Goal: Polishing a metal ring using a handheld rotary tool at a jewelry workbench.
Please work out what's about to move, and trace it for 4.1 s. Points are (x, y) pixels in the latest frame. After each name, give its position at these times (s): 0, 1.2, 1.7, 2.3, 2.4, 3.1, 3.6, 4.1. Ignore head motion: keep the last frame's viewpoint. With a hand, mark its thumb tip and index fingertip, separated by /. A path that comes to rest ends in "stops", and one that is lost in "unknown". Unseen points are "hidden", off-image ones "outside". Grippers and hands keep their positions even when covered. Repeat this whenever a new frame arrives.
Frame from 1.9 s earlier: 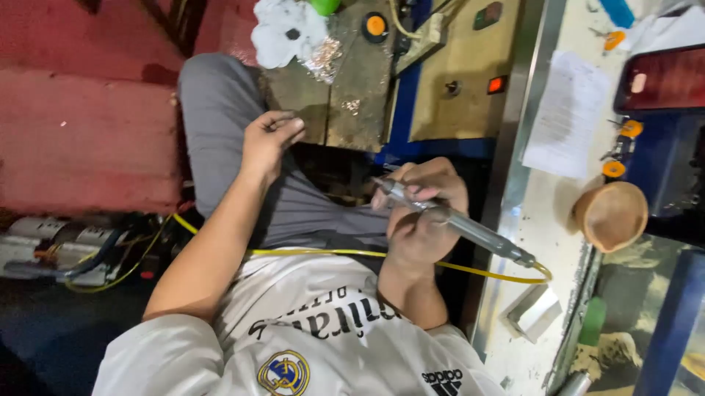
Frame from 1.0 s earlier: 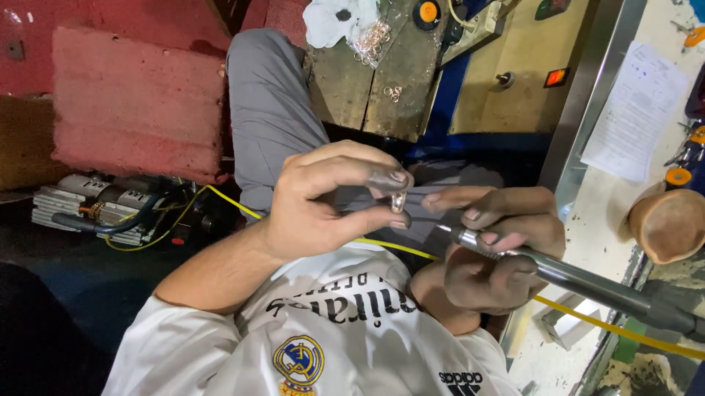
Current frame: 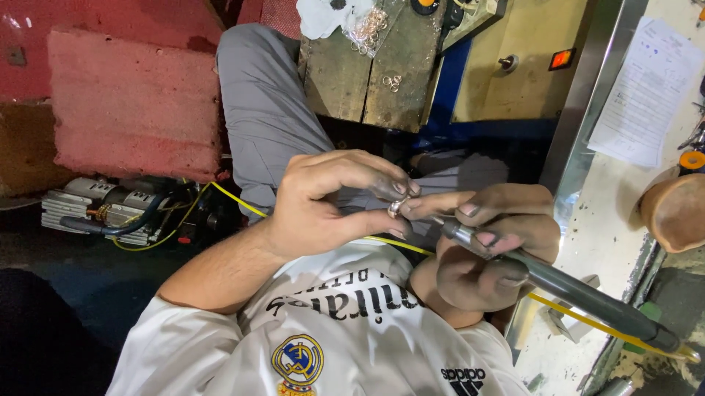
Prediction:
metal rotary tool handpiece: (551, 279) (553, 276) (542, 278) (543, 275) (540, 273) (535, 273) (538, 277) (541, 264)
small shiny metal ring: (397, 207) (404, 205) (405, 197) (399, 194) (399, 193) (398, 193) (400, 193) (402, 183)
left hand: (406, 230)/(393, 195) (407, 223)/(409, 189) (407, 216)/(400, 185) (405, 212)/(393, 182) (404, 213)/(389, 183) (404, 209)/(393, 183) (405, 210)/(395, 186) (407, 199)/(397, 175)
right hand: (514, 265)/(489, 232) (513, 253)/(482, 237) (492, 242)/(473, 235) (482, 238)/(462, 218) (485, 238)/(461, 216) (481, 240)/(452, 221) (481, 235)/(449, 220) (483, 223)/(451, 209)

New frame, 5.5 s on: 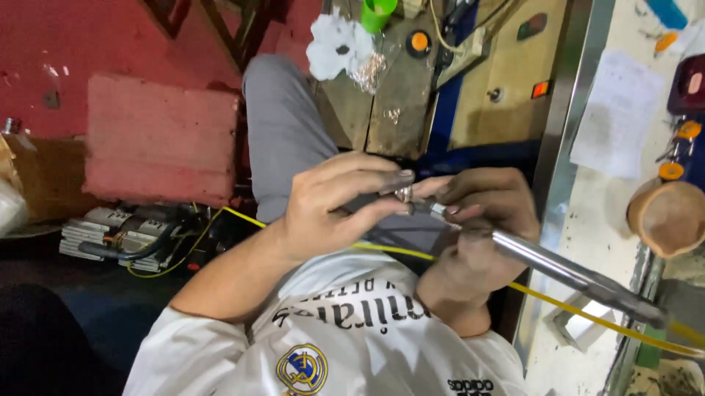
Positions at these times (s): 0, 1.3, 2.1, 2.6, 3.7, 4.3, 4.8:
metal rotary tool handpiece: (540, 261) (529, 271) (536, 269) (571, 273) (551, 278) (565, 260) (544, 272)
small shiny metal ring: (404, 194) (403, 204) (405, 201) (402, 179) (405, 186) (405, 195) (404, 200)
left hand: (408, 202)/(403, 186) (408, 220)/(397, 201) (408, 213)/(402, 195) (401, 192)/(400, 174) (406, 201)/(398, 198) (409, 212)/(396, 179) (408, 218)/(401, 188)
right hand: (487, 213)/(454, 222) (477, 241)/(452, 227) (489, 236)/(456, 226) (538, 254)/(485, 235) (573, 300)/(497, 224) (523, 246)/(490, 220) (485, 249)/(462, 226)

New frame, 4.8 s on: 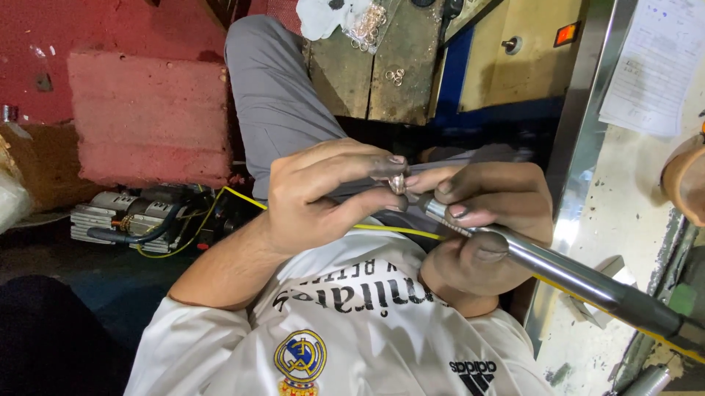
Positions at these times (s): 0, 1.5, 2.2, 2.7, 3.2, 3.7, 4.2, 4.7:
metal rotary tool handpiece: (556, 268) (541, 266) (537, 260) (529, 252) (534, 253) (535, 262) (529, 259) (525, 257)
left hand: (402, 203)/(394, 170) (395, 200)/(379, 179) (393, 198)/(378, 174) (393, 194)/(385, 168) (393, 196)/(384, 173) (392, 197)/(385, 173) (389, 196)/(383, 170) (388, 192)/(381, 173)
right hand: (485, 244)/(462, 212) (479, 242)/(437, 212) (474, 232)/(441, 205) (463, 240)/(446, 200) (469, 226)/(448, 202) (471, 238)/(443, 208) (464, 232)/(439, 207) (465, 230)/(444, 206)

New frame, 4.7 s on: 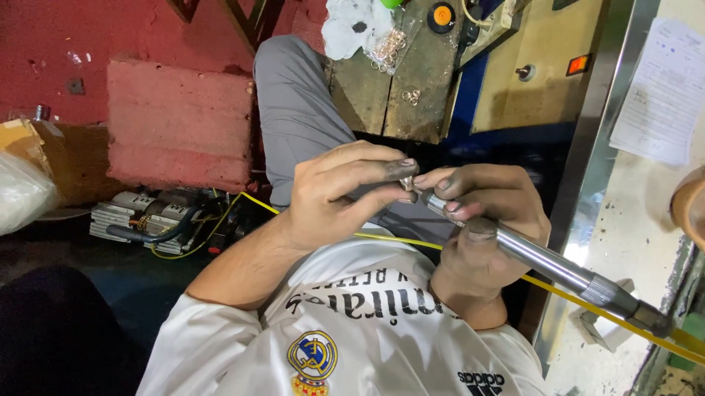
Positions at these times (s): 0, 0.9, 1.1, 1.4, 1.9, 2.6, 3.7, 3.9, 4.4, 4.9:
left hand: (408, 197)/(403, 179) (405, 194)/(398, 183) (405, 192)/(397, 183) (404, 193)/(399, 185) (404, 195)/(396, 183) (408, 198)/(402, 177) (411, 202)/(400, 182) (412, 204)/(402, 180) (411, 208)/(401, 183) (411, 212)/(404, 187)
right hand: (485, 228)/(463, 211) (482, 224)/(459, 210) (484, 226)/(459, 212) (482, 224)/(459, 213) (482, 221)/(456, 209) (482, 234)/(459, 208) (482, 236)/(456, 212) (490, 232)/(458, 212) (478, 231)/(458, 213) (433, 257)/(465, 219)

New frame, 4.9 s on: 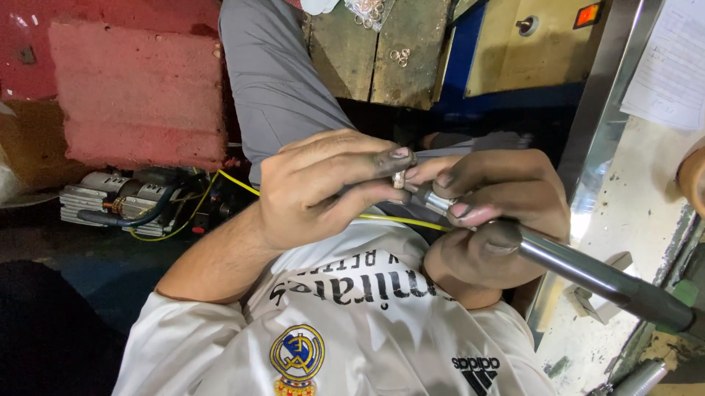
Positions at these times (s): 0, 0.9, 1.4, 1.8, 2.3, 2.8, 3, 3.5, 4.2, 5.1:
metal rotary tool handpiece: (564, 262) (560, 260) (561, 257) (560, 260) (560, 258) (553, 254) (552, 254) (546, 256) (555, 257) (561, 263)
left hand: (403, 197)/(394, 170) (398, 188)/(387, 172) (391, 184)/(390, 170) (393, 184)/(389, 166) (391, 184)/(391, 165) (391, 182)/(390, 167) (389, 181)/(394, 164) (393, 181)/(394, 164) (395, 184)/(391, 166) (397, 190)/(388, 171)
right hand: (429, 250)/(466, 208) (483, 237)/(459, 207) (499, 227)/(456, 204) (494, 225)/(455, 207) (497, 233)/(456, 202) (494, 231)/(456, 194) (495, 229)/(449, 195) (483, 229)/(443, 194) (494, 232)/(453, 198) (489, 223)/(450, 209)

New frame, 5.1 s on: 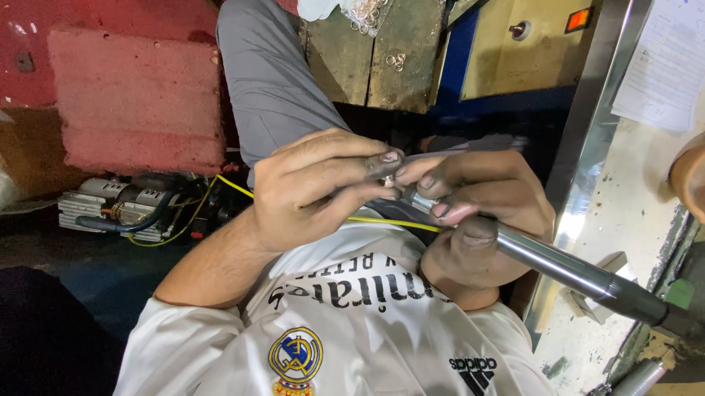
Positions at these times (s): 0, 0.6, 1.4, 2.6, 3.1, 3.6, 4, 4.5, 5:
metal rotary tool handpiece: (551, 262) (558, 237) (562, 269) (551, 265) (551, 264) (551, 267) (547, 267) stops
left hand: (392, 193)/(383, 174) (396, 196)/(395, 155) (397, 194)/(391, 166) (397, 195)/(382, 173) stops
right hand: (480, 223)/(443, 210) (521, 212)/(518, 183) (456, 242)/(457, 211) (426, 245)/(453, 209) (417, 227)/(455, 208) (433, 246)/(449, 213) (445, 238)/(447, 210) (462, 235)/(447, 206) (467, 235)/(445, 207)

